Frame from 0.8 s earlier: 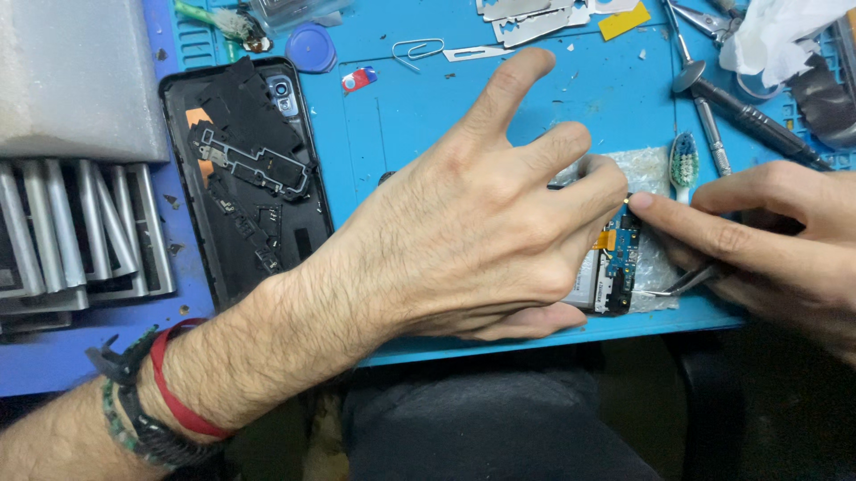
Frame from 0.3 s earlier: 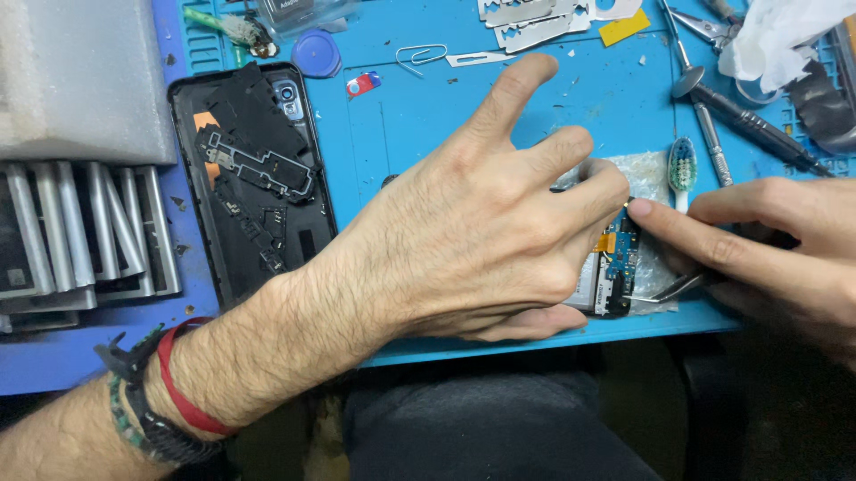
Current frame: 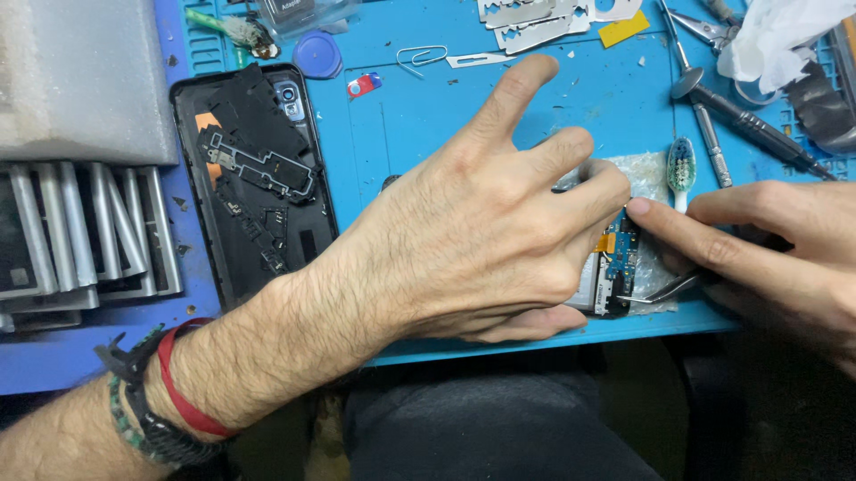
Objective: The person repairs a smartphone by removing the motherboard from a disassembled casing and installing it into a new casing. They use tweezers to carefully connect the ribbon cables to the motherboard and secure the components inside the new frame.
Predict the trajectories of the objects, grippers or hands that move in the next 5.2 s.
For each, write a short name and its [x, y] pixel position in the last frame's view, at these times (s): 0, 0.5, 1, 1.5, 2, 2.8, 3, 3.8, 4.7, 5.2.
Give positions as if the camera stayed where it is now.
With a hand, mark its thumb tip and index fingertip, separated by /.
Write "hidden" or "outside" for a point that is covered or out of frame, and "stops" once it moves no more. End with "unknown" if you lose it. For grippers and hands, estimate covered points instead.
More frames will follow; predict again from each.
curved metal tweezers: [679, 285] [679, 285] [678, 288] [676, 294] [681, 290] [681, 283] [672, 288] [684, 338] [673, 331] [703, 356]
left hand: [600, 317]/[538, 226] [582, 329]/[548, 216] [581, 330]/[556, 208] [580, 334]/[550, 211] [581, 331]/[557, 211] [575, 333]/[574, 191] [582, 331]/[610, 185] [577, 303]/[605, 241] [569, 300]/[598, 243] [558, 326]/[595, 244]
right hand: [698, 248]/[632, 203] [690, 244]/[635, 204] [710, 256]/[632, 207] [720, 286]/[630, 204] [693, 263]/[632, 205] [686, 258]/[630, 204] [680, 256]/[636, 203] [663, 290]/[622, 247] [642, 284]/[615, 244] [672, 295]/[645, 254]

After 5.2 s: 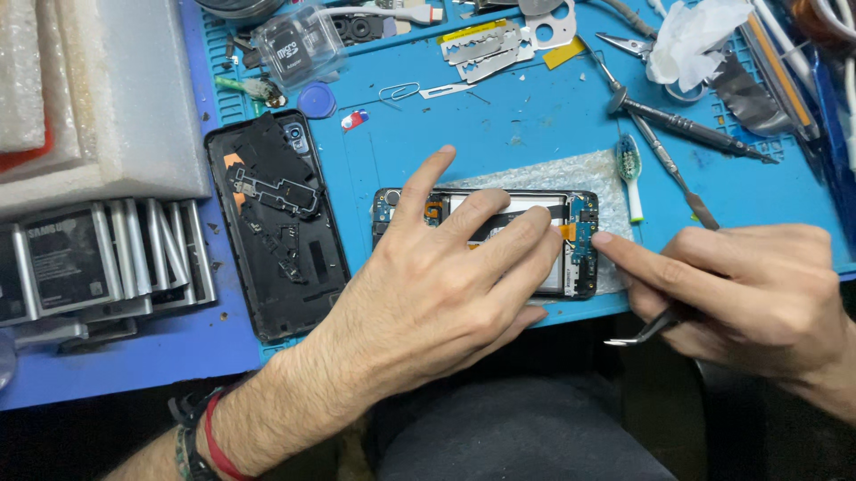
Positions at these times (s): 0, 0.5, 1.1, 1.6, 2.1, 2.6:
curved metal tweezers: [659, 322] [657, 324] [659, 325] [658, 325] [657, 325] [677, 305]
left hand: [534, 309]/[547, 230] [560, 317]/[571, 232] [553, 331]/[583, 230] [559, 304]/[573, 224] [567, 283]/[567, 239] [540, 316]/[566, 240]
right hand: [629, 273]/[601, 238] [633, 297]/[601, 239] [637, 296]/[601, 239] [633, 285]/[603, 240] [634, 289]/[599, 240] [636, 255]/[611, 224]

